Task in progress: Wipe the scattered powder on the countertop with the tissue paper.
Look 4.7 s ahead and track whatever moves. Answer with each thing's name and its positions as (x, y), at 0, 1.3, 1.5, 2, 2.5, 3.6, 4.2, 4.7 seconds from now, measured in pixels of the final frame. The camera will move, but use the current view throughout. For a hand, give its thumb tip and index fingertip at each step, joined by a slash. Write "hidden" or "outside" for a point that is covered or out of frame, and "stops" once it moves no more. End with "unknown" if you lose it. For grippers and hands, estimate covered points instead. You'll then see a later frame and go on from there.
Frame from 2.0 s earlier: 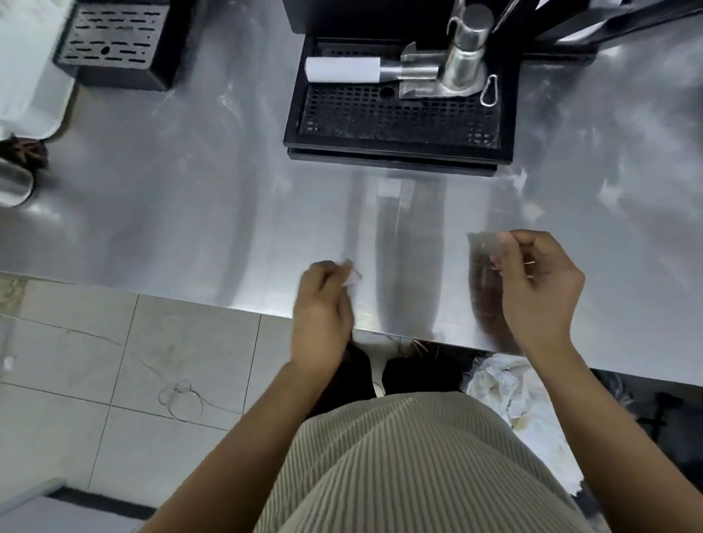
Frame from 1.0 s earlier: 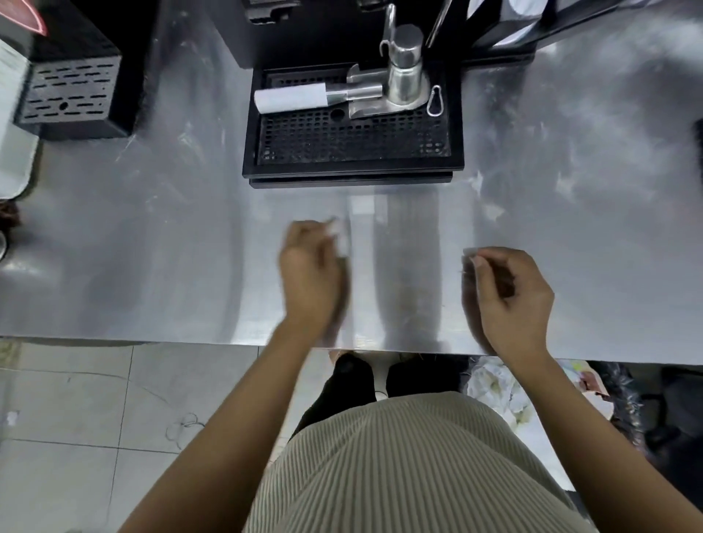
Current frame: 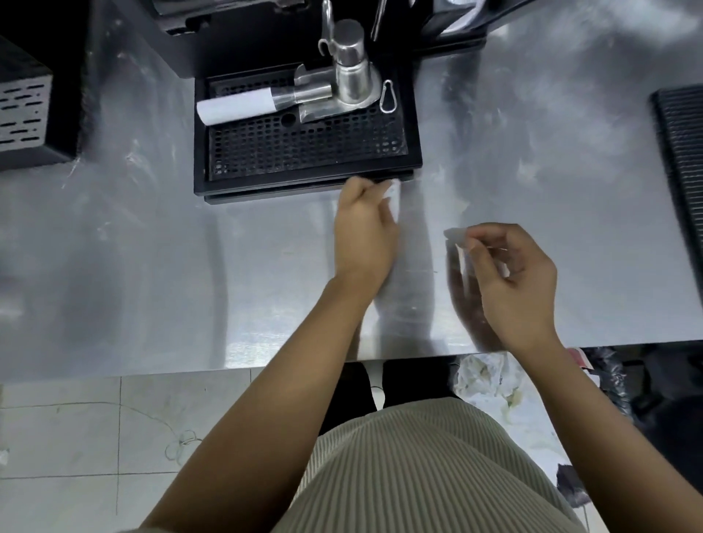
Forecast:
folded white tissue paper: (392, 197) (462, 264) (390, 256) (446, 290) (536, 323) (508, 271) (578, 333) (626, 349)
left hand: (376, 201)/(387, 188) (441, 278)/(460, 264) (378, 257)/(393, 242) (425, 294)/(445, 278) (513, 330)/(528, 319) (488, 270)/(514, 253) (552, 331)/(583, 319) (602, 339)/(629, 333)
right hand: (475, 242)/(467, 236) (566, 219)/(538, 264) (573, 226)/(538, 255) (579, 250)/(573, 247) (641, 281)/(638, 270) outside outside outside

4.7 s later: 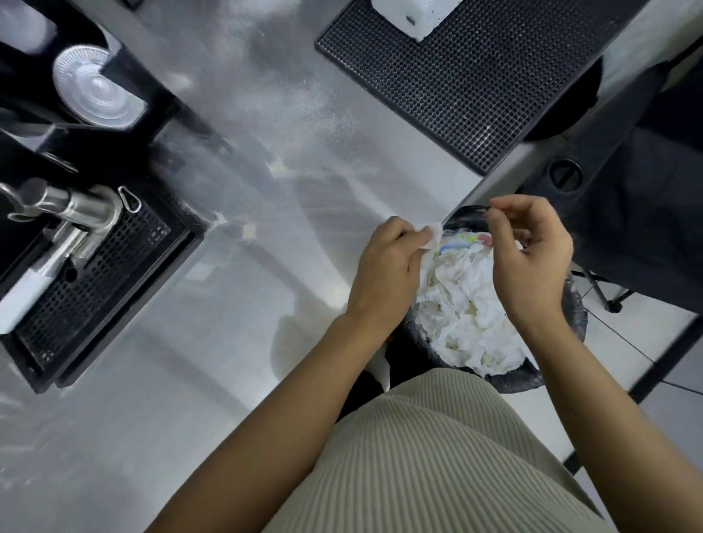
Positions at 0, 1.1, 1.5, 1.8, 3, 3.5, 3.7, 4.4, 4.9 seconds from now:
folded white tissue paper: (431, 238) (193, 178) (180, 182) (211, 215) (224, 217) (239, 220) (294, 221) (371, 214) (332, 225)
left hand: (410, 245)/(424, 226) (172, 177)/(184, 174) (161, 178)/(152, 175) (195, 210)/(199, 206) (218, 241)/(229, 234) (228, 245)/(238, 218) (285, 233)/(298, 221) (352, 233)/(371, 211) (321, 247)/(328, 218)
right hand: (498, 210)/(492, 205) (353, 208)/(361, 189) (294, 251)/(295, 233) (300, 249)/(299, 234) (307, 249)/(303, 241) (347, 228)/(343, 214) (380, 207)/(380, 192) (472, 195)/(462, 175) (492, 201)/(466, 182)

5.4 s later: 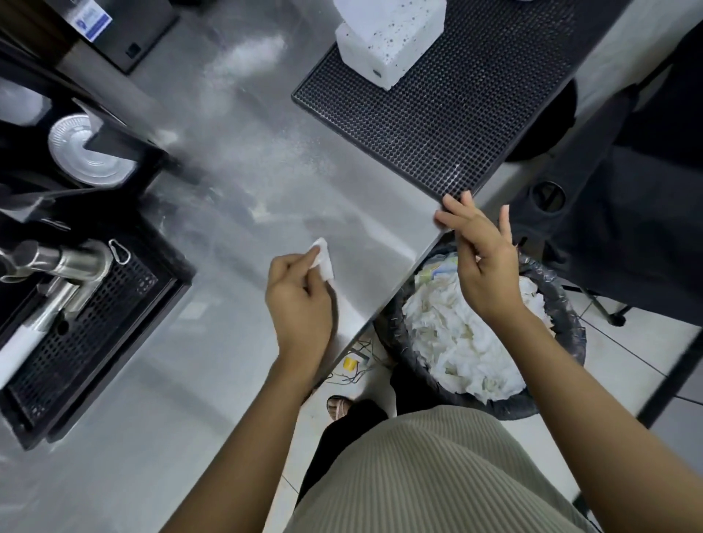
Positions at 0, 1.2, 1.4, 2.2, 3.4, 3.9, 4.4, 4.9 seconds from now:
folded white tissue paper: (321, 258) (405, 266) (258, 216) (351, 230) (270, 245) (236, 180) (188, 59) (212, 68)
left hand: (309, 267)/(316, 245) (383, 265)/(405, 246) (247, 228)/(250, 211) (337, 242)/(349, 219) (267, 246)/(272, 228) (237, 182)/(236, 158) (182, 73)/(186, 63) (199, 87)/(207, 69)
right hand: (464, 235)/(438, 217) (459, 191)/(445, 181) (424, 143)/(409, 133) (404, 147)/(395, 140) (327, 111)/(325, 105) (317, 99)/(321, 86) (312, 95)/(318, 85) (312, 97)/(315, 85)

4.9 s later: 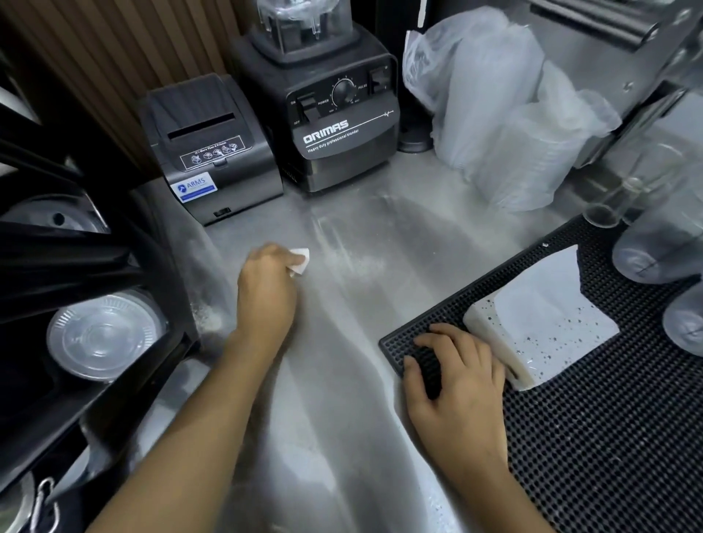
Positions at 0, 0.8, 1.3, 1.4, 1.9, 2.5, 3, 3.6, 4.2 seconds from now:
folded white tissue paper: (299, 260) (339, 329) (329, 256) (347, 300) (341, 231) (345, 213) (360, 202) (394, 207) (395, 277)
left hand: (275, 276)/(293, 258) (313, 339)/(339, 325) (309, 266)/(326, 256) (325, 309)/(345, 298) (333, 229)/(341, 224) (341, 208)/(343, 213) (361, 201)/(365, 197) (382, 205)/(399, 199) (371, 267)/(403, 267)
right hand: (410, 364)/(415, 344) (407, 348)/(409, 342) (409, 346)/(409, 341) (409, 346)/(409, 341) (409, 344)/(409, 342) (409, 341)/(410, 341) (410, 342)/(411, 341) (428, 295)/(428, 282) (430, 282)/(438, 266)

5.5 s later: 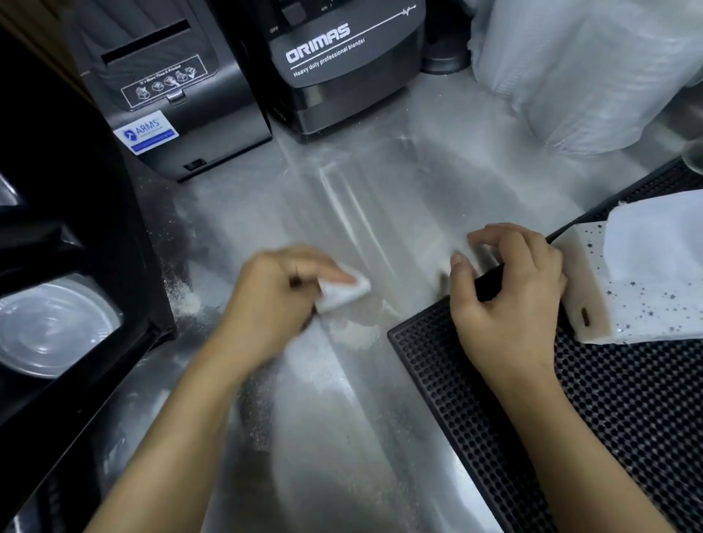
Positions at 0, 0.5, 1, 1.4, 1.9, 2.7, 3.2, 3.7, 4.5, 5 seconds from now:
folded white tissue paper: (343, 289) (411, 255) (373, 264) (332, 351) (309, 374) (283, 385) (279, 282) (263, 339) (245, 258) (193, 242)
left hand: (313, 286)/(355, 277) (373, 253)/(421, 258) (349, 261)/(384, 261) (304, 354)/(346, 334) (278, 389)/(326, 371) (256, 389)/(283, 353) (194, 441)/(179, 406) (193, 443)/(173, 400) (183, 445)/(174, 420) (179, 447)/(172, 422)
right hand: (459, 258)/(470, 237) (461, 257)/(469, 238) (463, 257)/(469, 240) (459, 256)/(466, 240) (458, 254)/(467, 240) (316, 349)/(332, 316) (297, 279)/(266, 259) (293, 353)/(259, 347) (276, 263)/(255, 247) (216, 242)/(189, 215)

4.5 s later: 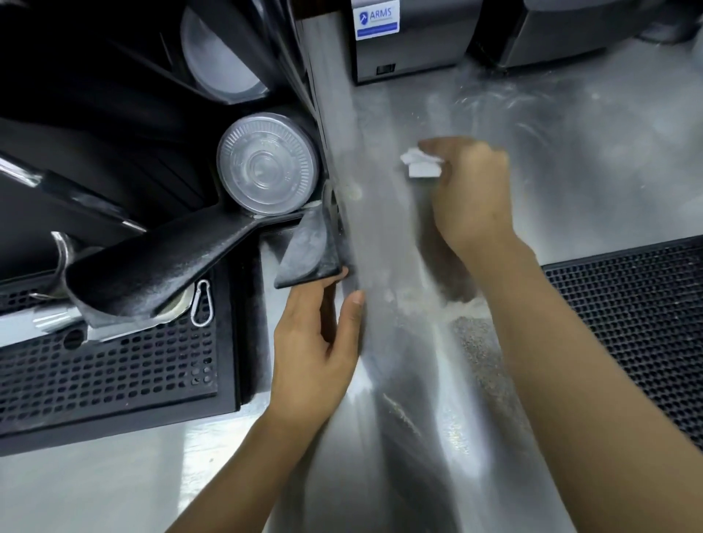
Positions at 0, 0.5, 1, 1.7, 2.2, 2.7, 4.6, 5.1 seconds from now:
folded white tissue paper: (422, 163) (379, 135) (362, 172) (356, 229) (398, 231) (391, 250) hidden (271, 248)
left hand: (356, 293)/(353, 270) (353, 292)/(354, 270) (352, 291)/(346, 268) (348, 289)/(342, 267) (346, 290)/(339, 268) (244, 301)/(183, 296) unknown
right hand: (452, 175)/(432, 156) (402, 140)/(384, 109) (361, 192)/(343, 183) (362, 238)/(344, 225) (407, 249)/(391, 232) (413, 266)/(389, 250) unknown

